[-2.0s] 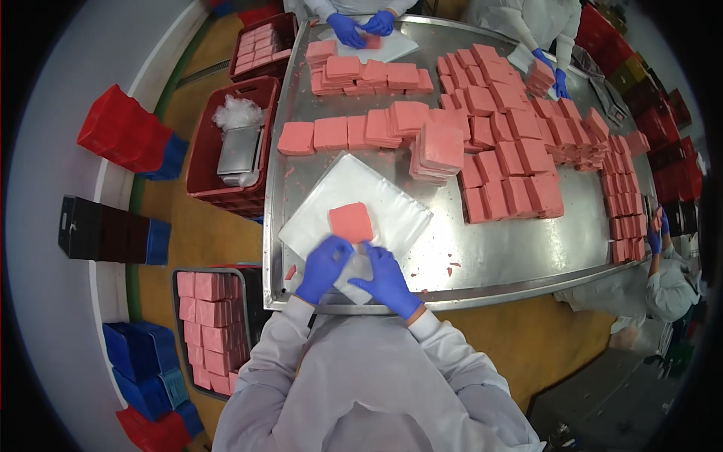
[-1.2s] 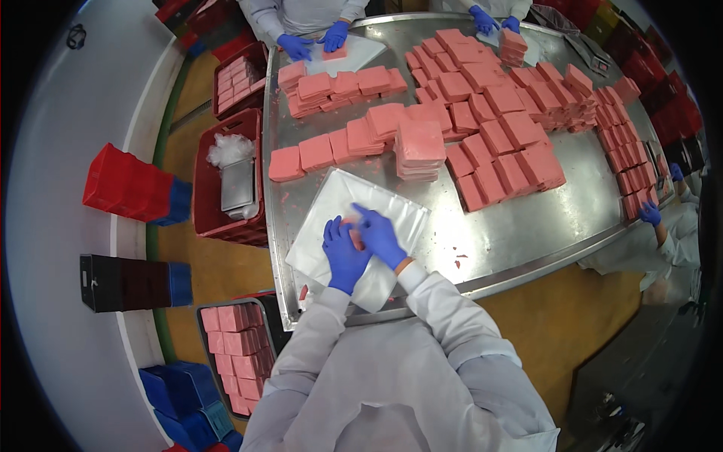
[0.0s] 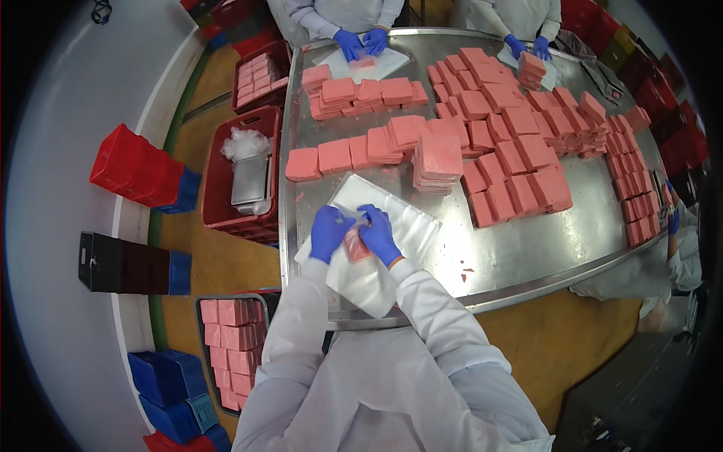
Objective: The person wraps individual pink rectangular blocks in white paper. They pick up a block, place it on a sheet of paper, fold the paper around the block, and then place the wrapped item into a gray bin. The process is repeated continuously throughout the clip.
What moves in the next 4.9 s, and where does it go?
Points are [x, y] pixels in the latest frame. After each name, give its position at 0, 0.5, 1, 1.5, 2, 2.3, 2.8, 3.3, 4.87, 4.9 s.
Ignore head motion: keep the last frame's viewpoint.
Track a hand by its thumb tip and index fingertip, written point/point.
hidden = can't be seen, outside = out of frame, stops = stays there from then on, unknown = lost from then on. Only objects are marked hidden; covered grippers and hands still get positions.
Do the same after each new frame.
pink block: [357, 242] [387, 219] [452, 155] stops
pink block: [408, 129] [408, 129] [421, 133] [357, 208] [356, 178] [363, 239] [363, 239] [363, 239] [358, 239] [357, 241]
translucent white wrapping sheet: [356, 235] [387, 219] [452, 157] stops
translucent white wrapping sheet: hidden hidden [367, 248] [367, 248] [367, 248] [369, 242] [373, 238] [374, 238] [356, 239] [354, 240]
left hand: [360, 224]/[350, 216] [386, 213]/[386, 196] [417, 131]/[399, 126] [345, 195]/[353, 188] [379, 289]/[375, 282] [370, 272]/[366, 266] [375, 275]/[371, 265] [368, 298]/[373, 289] [335, 250]/[328, 247] [327, 256]/[322, 255]
right hand: [370, 224]/[364, 211] [395, 225]/[396, 207] [460, 148]/[473, 135] [366, 204]/[373, 200] [353, 189]/[367, 164] [373, 284]/[382, 255] [388, 256]/[391, 255] [375, 255]/[384, 242] [351, 254]/[349, 233] [350, 255]/[348, 234]

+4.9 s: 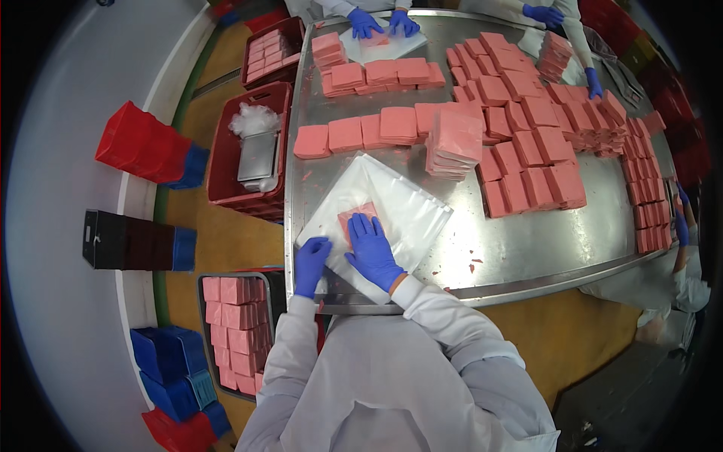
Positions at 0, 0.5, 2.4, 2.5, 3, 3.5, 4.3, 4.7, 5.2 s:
pink block: [359, 225] [366, 221] [415, 141] [422, 144] [232, 330] [271, 357] [261, 364] stops
pink block: hidden hidden [467, 116] [467, 116] [467, 116] [467, 116] [467, 116] [468, 119] [415, 198]
stack of wrapped pink blocks: [453, 145] [453, 145] [416, 152] [425, 152] [230, 332] [267, 360] [260, 364] stops
translucent white wrapping sheet: [356, 224] [365, 216] [416, 142] [423, 145] [231, 330] [270, 358] [261, 364] stops
left hand: [328, 239]/[323, 238] [376, 242]/[371, 217] [383, 141]/[394, 134] [388, 143]/[400, 136] [213, 354]/[212, 335] [264, 368]/[248, 369] [262, 361]/[245, 360] [294, 266]/[278, 251] [370, 265]/[364, 260]
right hand: [351, 239]/[350, 217] [370, 214]/[375, 197] [450, 164]/[445, 157] [453, 158]/[446, 151] [257, 285]/[258, 290] [273, 343]/[275, 352] [358, 161]/[362, 147] [463, 107]/[472, 111] [427, 184]/[420, 178]

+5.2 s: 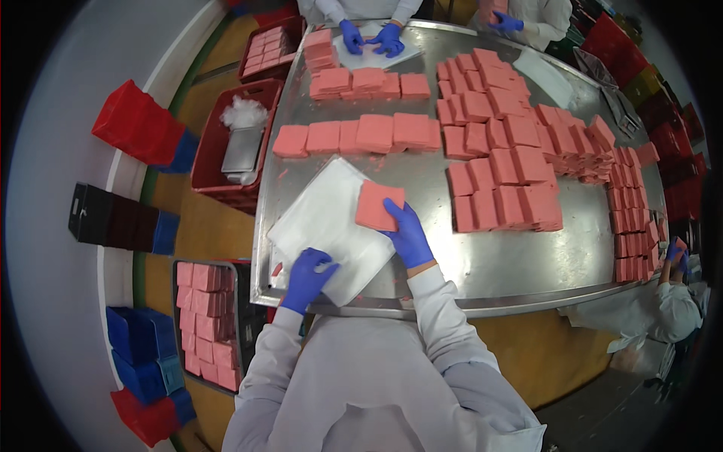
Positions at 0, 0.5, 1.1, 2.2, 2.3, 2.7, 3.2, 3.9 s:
pink block: [380, 206] [335, 227] [336, 225] [334, 223] [331, 226] [328, 232] [413, 171] [398, 163]
pink block: [375, 130] [375, 130] [375, 130] [375, 130] [375, 130] [375, 130] [370, 133] [293, 181]
translucent white wrapping sheet: [337, 229] [339, 230] [341, 228] [333, 219] [332, 222] [328, 231] [413, 172] [398, 164]
left hand: [331, 267]/[326, 262] [334, 268]/[330, 262] [342, 227]/[335, 206] [342, 235]/[329, 211] [337, 208]/[326, 194] [337, 235]/[330, 211] [369, 132]/[358, 125] [340, 284]/[338, 274]
right hand: [392, 194]/[387, 187] [341, 273]/[351, 250] [358, 253]/[368, 232] [344, 214]/[351, 198] [343, 213]/[344, 197] [336, 224]/[332, 207] [421, 176]/[436, 165] [308, 186]/[317, 163]

